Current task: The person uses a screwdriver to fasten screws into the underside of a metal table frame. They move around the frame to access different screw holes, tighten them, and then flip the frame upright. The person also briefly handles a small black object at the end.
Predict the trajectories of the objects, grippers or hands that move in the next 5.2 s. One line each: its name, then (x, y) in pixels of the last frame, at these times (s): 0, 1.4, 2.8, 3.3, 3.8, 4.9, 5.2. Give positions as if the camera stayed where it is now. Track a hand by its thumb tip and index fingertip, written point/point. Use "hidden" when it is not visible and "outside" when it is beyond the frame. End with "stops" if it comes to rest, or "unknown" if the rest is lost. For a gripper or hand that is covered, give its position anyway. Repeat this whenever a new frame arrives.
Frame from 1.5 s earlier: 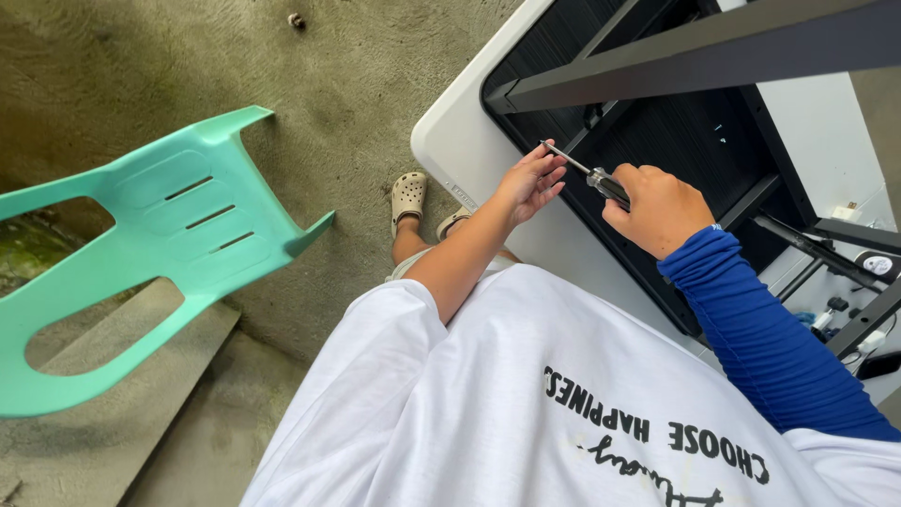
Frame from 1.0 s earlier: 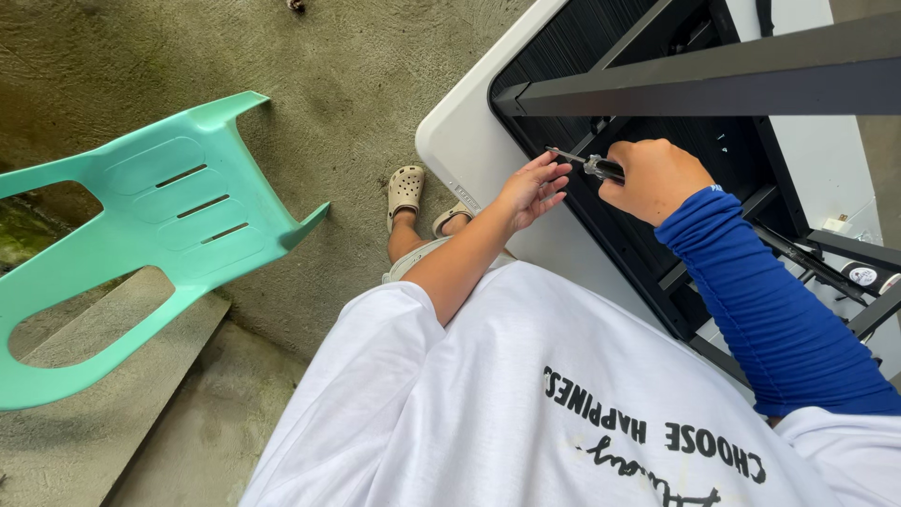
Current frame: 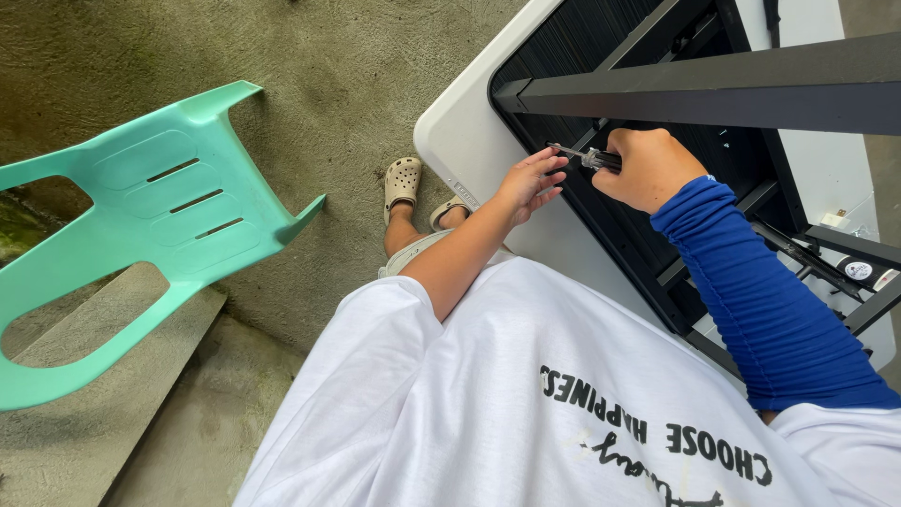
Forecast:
left hand: (554, 159)/(559, 149) (558, 149)/(551, 143) (536, 154)/(542, 148) (550, 154)/(556, 141) stops
right hand: (605, 175)/(618, 161) (606, 166)/(603, 130) (584, 171)/(590, 139) (599, 170)/(589, 147) (586, 150)/(588, 152) (600, 165)/(620, 161) (609, 160)/(611, 142)

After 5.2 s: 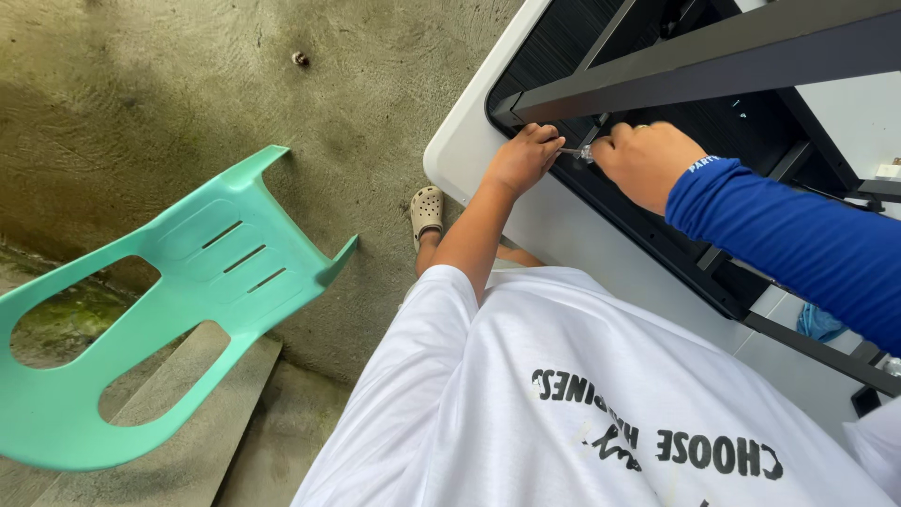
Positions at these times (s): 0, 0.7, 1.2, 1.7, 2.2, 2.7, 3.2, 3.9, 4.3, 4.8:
right hand: (609, 153)/(607, 136) (603, 152)/(607, 138) (605, 141)/(625, 156) (593, 158)/(600, 143) (603, 138)/(620, 148) (592, 163)/(616, 145) (600, 166)/(605, 151) (593, 149)/(612, 138) (594, 149)/(618, 142) (597, 159)/(607, 146)

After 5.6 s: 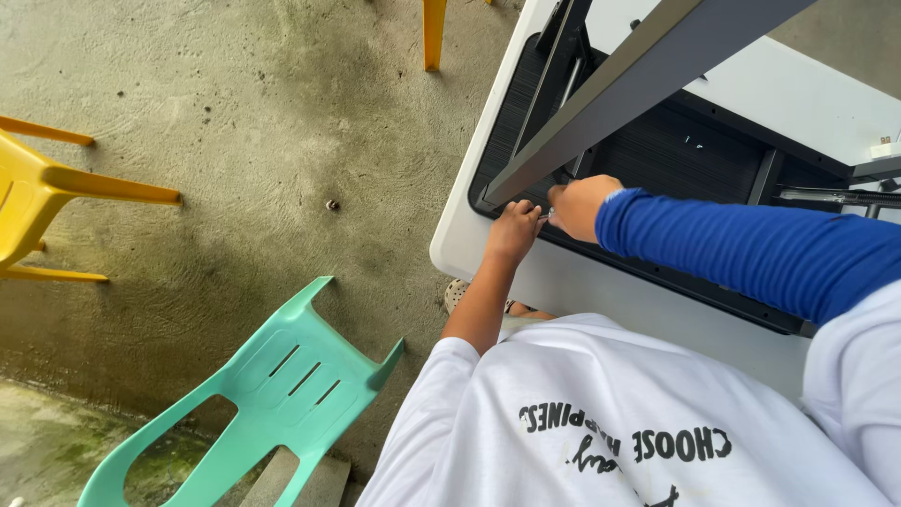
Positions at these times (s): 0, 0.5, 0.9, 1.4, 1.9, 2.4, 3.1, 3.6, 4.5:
screwdriver with clear and black handle: (548, 217) (551, 217) (553, 217) (548, 218) (548, 213) (620, 244) (727, 292) (783, 299) (793, 268)
small metal screw: (698, 146) (698, 146) (698, 146) (698, 146) (698, 146) (698, 146) (698, 146) (719, 166) (759, 203)
left hand: (544, 220)/(539, 212) (542, 221)/(539, 210) (541, 221)/(540, 209) (539, 235)/(539, 207) (542, 218)/(543, 208) (533, 219)/(536, 211) (596, 234)/(579, 229) (702, 146)/(700, 139) (762, 193)/(755, 198)
right hand: (559, 214)/(572, 201) (573, 220)/(571, 205) (561, 223)/(567, 202) (554, 209)/(585, 224) (553, 218)/(582, 227) (557, 230)/(556, 223) (741, 305)/(737, 312) (792, 313)/(781, 319) (802, 278)/(796, 280)

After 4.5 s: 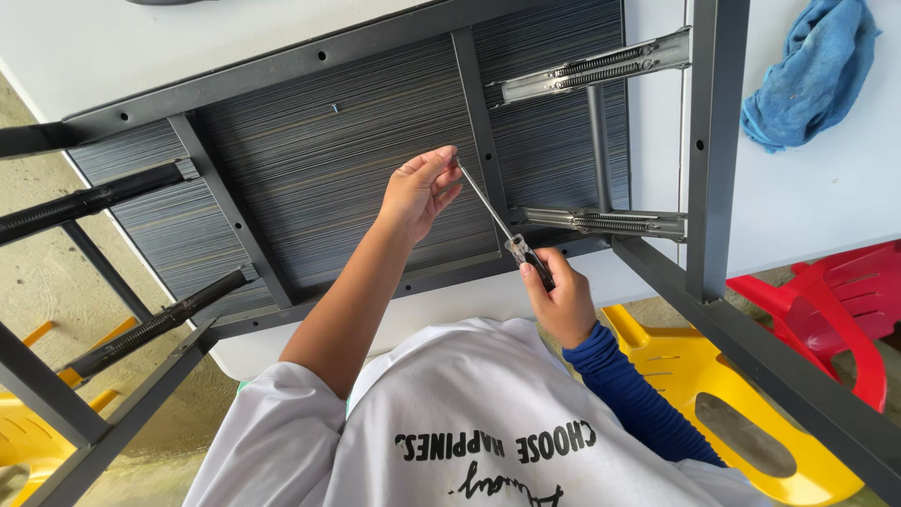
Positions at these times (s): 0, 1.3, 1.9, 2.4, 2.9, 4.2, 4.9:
screwdriver with clear and black handle: (517, 246) (529, 209) (510, 189) (501, 180) (500, 171) (506, 169) (498, 178)
small metal screw: (456, 159) (492, 161) (489, 159) (490, 160) hidden hidden hidden
left hand: (448, 150)/(449, 155) (492, 169)/(501, 170) (487, 167)/(498, 168) (484, 166)/(495, 168) (482, 170)/(474, 153) (488, 160)/(487, 150) (489, 163)/(490, 151)
right hand: (523, 264)/(528, 259) (538, 248)/(545, 210) (513, 230)/(524, 190) (501, 218)/(512, 182) (508, 193)/(523, 185) (511, 167)/(540, 187) (517, 208)/(530, 194)

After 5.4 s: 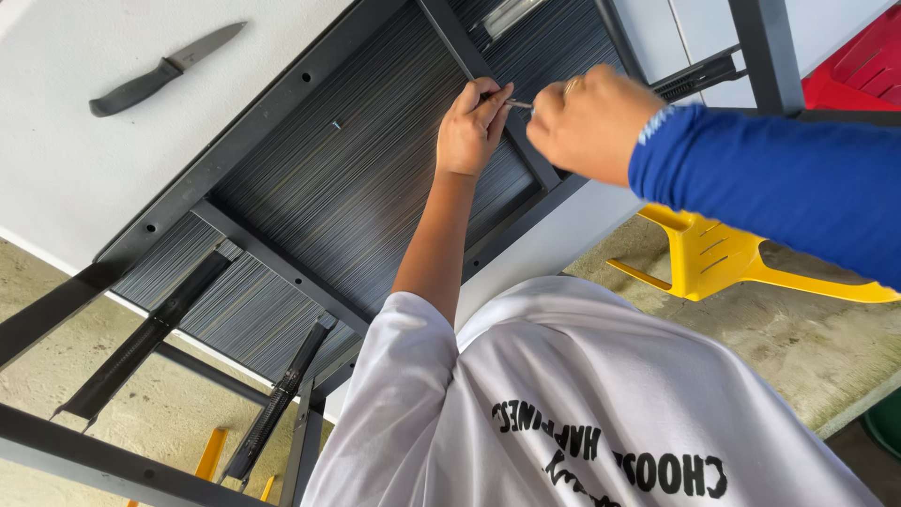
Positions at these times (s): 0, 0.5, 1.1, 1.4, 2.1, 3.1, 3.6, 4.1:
screwdriver with clear and black handle: (535, 107) (544, 105) (530, 112) (537, 106) (542, 107) (537, 110) (540, 107) (549, 95)
right hand: (559, 127)/(562, 108) (559, 111)/(562, 85) (553, 130)/(561, 91) (552, 116)/(575, 98) (557, 125)/(579, 85) (565, 120)/(589, 102) (556, 115)/(574, 102) (551, 94)/(569, 100)

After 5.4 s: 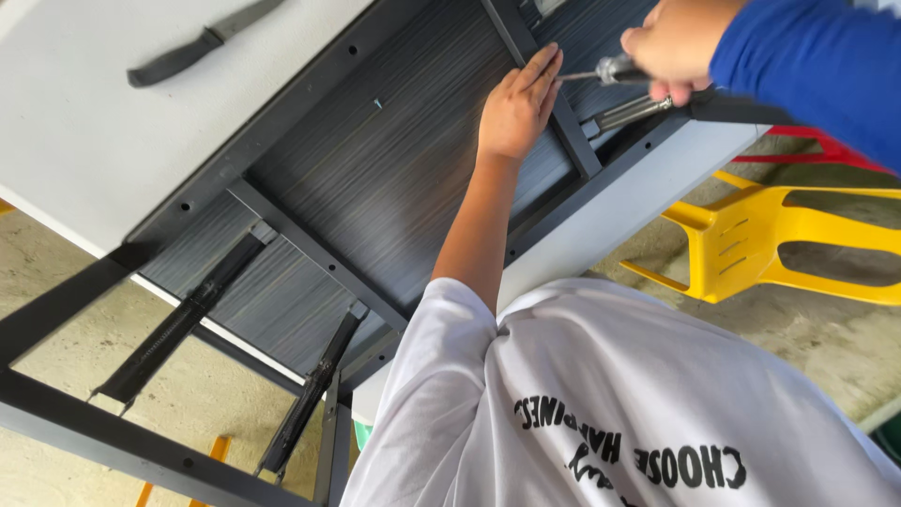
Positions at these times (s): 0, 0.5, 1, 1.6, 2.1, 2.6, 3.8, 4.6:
screwdriver with clear and black handle: (608, 70) (592, 75) (591, 81) (596, 75) (591, 86) (587, 77) (588, 81) (573, 80)
left hand: (556, 85)/(557, 52) (570, 90)/(549, 36) (565, 92)/(542, 34) (564, 92)/(544, 65) (553, 86)/(547, 79) (554, 83)/(555, 64) (549, 86)/(553, 60) (553, 83)/(557, 55)
right hand: (622, 72)/(651, 48) (630, 83)/(611, 63) (617, 95)/(612, 69) (610, 82)/(620, 61) (612, 93)/(623, 80) (620, 97)/(614, 70) (594, 67)/(621, 83) (626, 96)/(609, 74)

